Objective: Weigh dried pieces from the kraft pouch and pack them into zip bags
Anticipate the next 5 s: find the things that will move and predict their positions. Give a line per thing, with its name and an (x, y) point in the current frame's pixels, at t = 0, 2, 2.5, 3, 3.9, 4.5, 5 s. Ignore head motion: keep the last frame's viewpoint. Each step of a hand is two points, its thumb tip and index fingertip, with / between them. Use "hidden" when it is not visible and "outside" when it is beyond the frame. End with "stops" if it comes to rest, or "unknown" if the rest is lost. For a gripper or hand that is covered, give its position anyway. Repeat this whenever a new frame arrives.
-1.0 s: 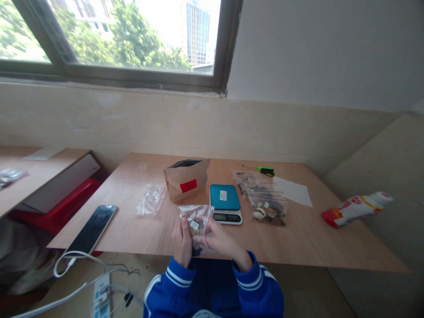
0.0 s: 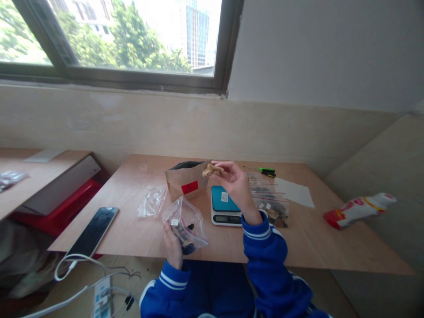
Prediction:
dark dried pieces: hidden hidden (194, 216) (192, 162) hidden hidden hidden
right hand: (212, 176)/(216, 169) (181, 232)/(181, 225) (191, 218)/(191, 210) (185, 164)/(182, 160) (190, 215)/(184, 218) unknown

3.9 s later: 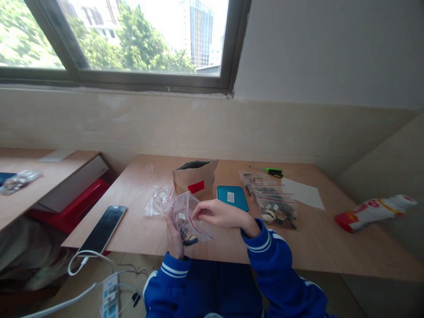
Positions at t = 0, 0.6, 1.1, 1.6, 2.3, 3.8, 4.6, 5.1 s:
clear zip bag with red seal: (187, 221) (188, 224) (186, 222) (184, 221) (183, 222) hidden (171, 201) (174, 210)
bunch of dark and pale dried pieces: hidden hidden (198, 218) (205, 156) (194, 166) hidden hidden hidden

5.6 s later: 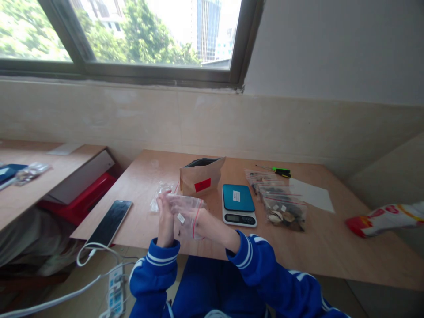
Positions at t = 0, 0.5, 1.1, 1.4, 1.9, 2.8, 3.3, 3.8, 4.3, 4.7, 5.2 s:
clear zip bag with red seal: (184, 216) (206, 199) (209, 208) (208, 210) (199, 206) (190, 219) (160, 193) (163, 196) stops
left hand: (162, 195)/(171, 193) (193, 225)/(192, 219) (192, 222)/(190, 223) (189, 219)/(187, 220) (182, 219)/(182, 218) (180, 219)/(186, 215) (147, 208)/(150, 207) (145, 204)/(138, 199) (163, 194)/(161, 184) (178, 204)/(178, 197) (177, 201)/(179, 198)
right hand: (184, 221)/(175, 223) (197, 209)/(193, 212) (199, 223)/(195, 228) (196, 223)/(194, 226) (198, 221)/(193, 220) (190, 223)/(189, 216) (213, 171)/(212, 163) (217, 159)/(210, 157) (272, 197)/(264, 194) (288, 206)/(281, 200) (299, 212)/(298, 215)

